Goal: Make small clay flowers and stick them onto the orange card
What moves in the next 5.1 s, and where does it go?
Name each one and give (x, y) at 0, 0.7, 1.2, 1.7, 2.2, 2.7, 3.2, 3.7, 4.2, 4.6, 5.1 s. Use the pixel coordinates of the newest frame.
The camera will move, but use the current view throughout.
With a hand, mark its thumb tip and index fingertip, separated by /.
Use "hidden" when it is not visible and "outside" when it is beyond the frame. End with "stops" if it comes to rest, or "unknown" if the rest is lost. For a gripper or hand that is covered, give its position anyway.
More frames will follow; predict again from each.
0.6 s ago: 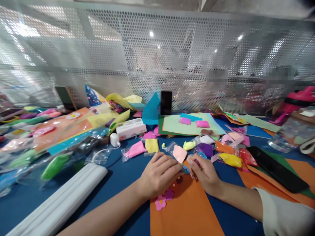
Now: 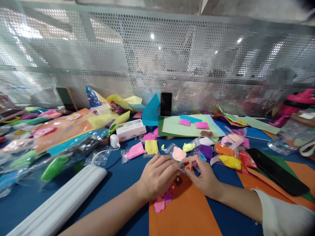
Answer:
small clear bag of blue clay: (201, 157) (201, 157) (201, 157) (201, 157) (198, 163) (196, 161) (191, 178) (188, 175) (190, 181) (193, 180) (193, 176)
small lump of blue clay: (182, 168) (180, 171) (178, 171) (177, 169) (173, 162) (177, 167) (184, 179) (185, 183) (186, 180) (189, 179) hidden
left hand: (179, 169)/(180, 168) (181, 173)/(181, 167) (179, 172)/(181, 166) (176, 169)/(177, 170) (171, 165)/(170, 169) (174, 169)/(173, 171) (181, 181)/(179, 184) (182, 186)/(180, 188) (186, 181)/(178, 193) (191, 189)/(191, 186) (181, 199)/(196, 184)
right hand: (185, 167)/(184, 165) (182, 173)/(189, 174) (184, 178)/(186, 178) (191, 162)/(187, 165) (206, 170)/(192, 153) (196, 164)/(191, 158) (187, 182)/(188, 172) (188, 187)/(183, 168) (189, 189)/(189, 176) (189, 192)/(189, 173) (190, 189)/(191, 168)

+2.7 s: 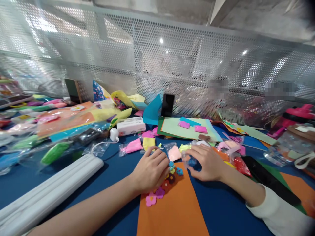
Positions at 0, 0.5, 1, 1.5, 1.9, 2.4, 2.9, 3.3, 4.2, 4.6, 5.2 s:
small clear bag of blue clay: (191, 161) (183, 176) (181, 173) (182, 178) (185, 177) (186, 173) (188, 175) (187, 170) (179, 165) (178, 168) hidden
small lump of blue clay: (171, 165) (177, 177) (178, 180) (179, 178) (182, 176) hidden hidden hidden hidden hidden hidden
left hand: (169, 165)/(167, 168) (174, 178)/(172, 182) (175, 182)/(172, 185) (179, 178)/(170, 190) (182, 185)/(183, 183) (172, 194)/(188, 181) (173, 191)/(186, 180) (174, 190)/(186, 175) (173, 169)/(179, 171) (175, 166)/(176, 165) (134, 135)/(136, 138)
right hand: (190, 164)/(186, 158) (179, 180)/(181, 170) (180, 184)/(177, 165) (181, 186)/(182, 173) (181, 188)/(183, 170) (182, 186)/(184, 166) (181, 187)/(183, 170) (180, 181)/(184, 164) (190, 169)/(183, 162) (183, 175)/(182, 175) (185, 164)/(184, 169)

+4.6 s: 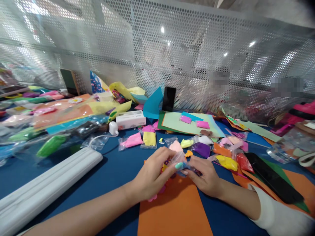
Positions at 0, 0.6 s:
left hand: (176, 162)/(178, 160) (134, 129)/(136, 132)
right hand: (185, 171)/(183, 171) (186, 160)/(186, 164)

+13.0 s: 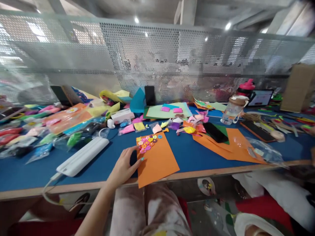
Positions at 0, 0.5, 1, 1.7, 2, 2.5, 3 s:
bag of golden yellow clay: hidden hidden hidden (154, 119) (149, 115) (157, 120) (158, 118)
left hand: (142, 158)/(141, 149) (142, 158)/(140, 149) (136, 147)/(142, 144) (156, 121)/(155, 117) (151, 116)/(151, 112) (155, 111)/(156, 112) (153, 118)/(155, 116)

